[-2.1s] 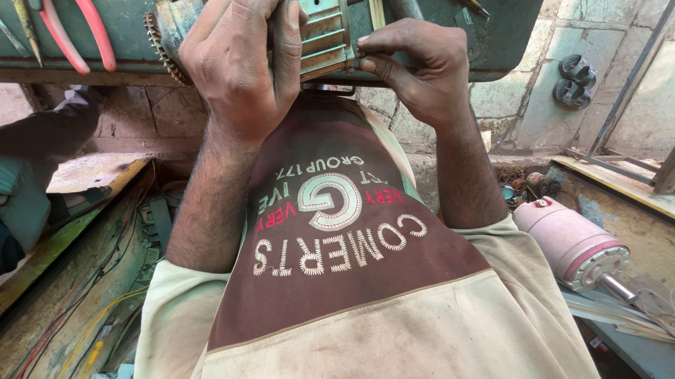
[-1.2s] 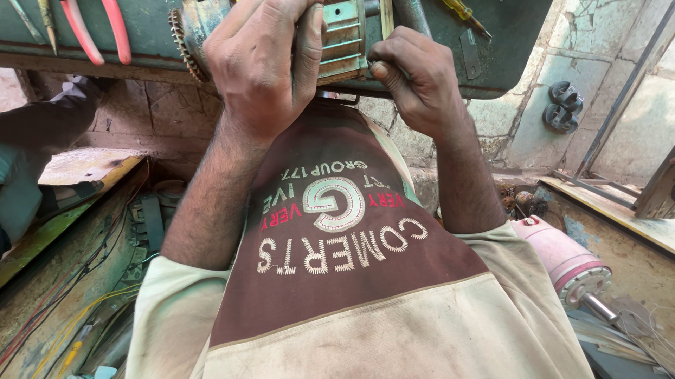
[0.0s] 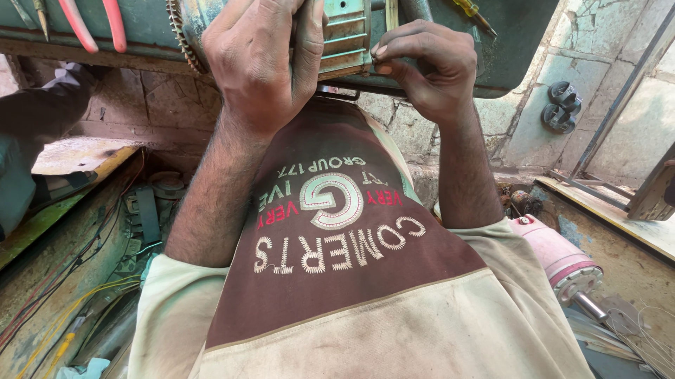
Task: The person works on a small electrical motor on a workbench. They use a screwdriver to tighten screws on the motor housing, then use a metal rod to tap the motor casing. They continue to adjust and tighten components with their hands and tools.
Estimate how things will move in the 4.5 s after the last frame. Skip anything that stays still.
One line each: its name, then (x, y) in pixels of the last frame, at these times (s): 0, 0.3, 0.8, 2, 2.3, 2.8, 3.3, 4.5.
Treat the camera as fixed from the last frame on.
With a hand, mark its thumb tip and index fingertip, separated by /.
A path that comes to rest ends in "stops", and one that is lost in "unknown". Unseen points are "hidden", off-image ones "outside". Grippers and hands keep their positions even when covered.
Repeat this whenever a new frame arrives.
right hand: (374, 65)/(383, 54) (374, 66)/(383, 56) (371, 61)/(380, 53) (371, 63)/(381, 50) (374, 60)/(380, 52) (389, 52)/(381, 62) (375, 65)/(384, 48) (404, 51)/(388, 63)

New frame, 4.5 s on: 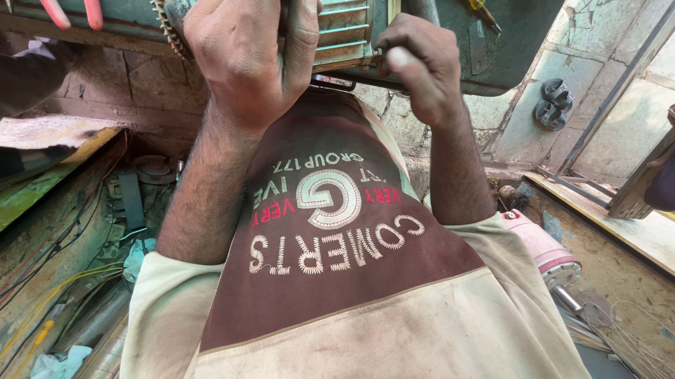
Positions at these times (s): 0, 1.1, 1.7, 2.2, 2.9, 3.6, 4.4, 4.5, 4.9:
left hand: outside (294, 0)/outside outside outside outside stops
right hand: (399, 46)/(382, 56) (368, 53)/(375, 41) (364, 56)/(375, 43) (380, 45)/(377, 37) (374, 58)/(383, 40) stops

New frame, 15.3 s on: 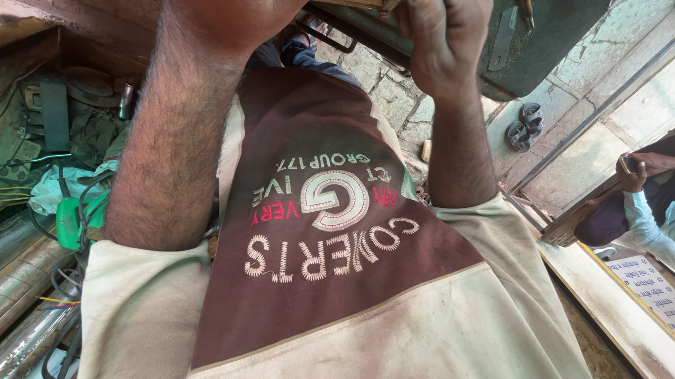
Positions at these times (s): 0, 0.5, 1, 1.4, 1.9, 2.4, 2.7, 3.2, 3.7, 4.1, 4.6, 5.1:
small metal bolt: hidden hidden hidden hidden hidden hidden hidden (489, 22) (489, 31) (486, 31) (483, 26) (478, 32)

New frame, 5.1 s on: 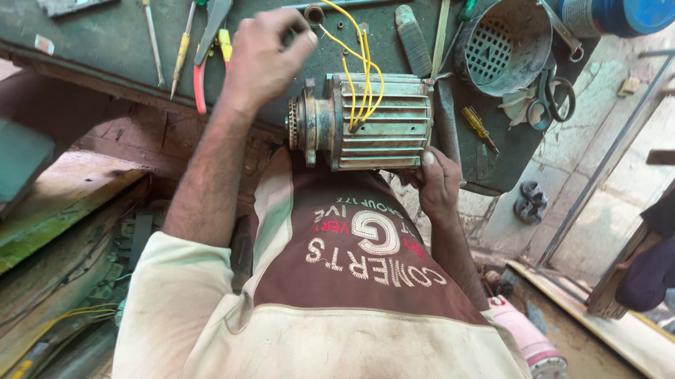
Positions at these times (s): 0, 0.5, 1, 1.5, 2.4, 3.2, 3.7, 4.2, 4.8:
finned metal electric motor with yellow wires: (366, 122) (366, 122) (366, 122) (366, 122) (353, 140) (371, 146) stops
small metal bolt: (425, 154) (422, 156) hidden hidden hidden (432, 192) stops
small metal bolt: hidden hidden hidden hidden hidden (394, 119) (414, 127) (432, 140) (430, 146)
left hand: (313, 31)/(307, 32) (342, 25)/(342, 13) (274, 18)/(256, 5) (398, 102)/(388, 80) (374, 99)/(379, 92) (392, 128)/(383, 124) (408, 135)/(400, 129) (423, 144)/(425, 131) (419, 153)/(427, 131)
right hand: (429, 151)/(415, 166) (425, 157)/(415, 165) (428, 154)/(417, 138) (419, 137)/(406, 137) (455, 150)/(465, 145) (431, 99)/(436, 91) (420, 103)/(425, 86) (441, 151)/(461, 133) (430, 156)/(444, 139)

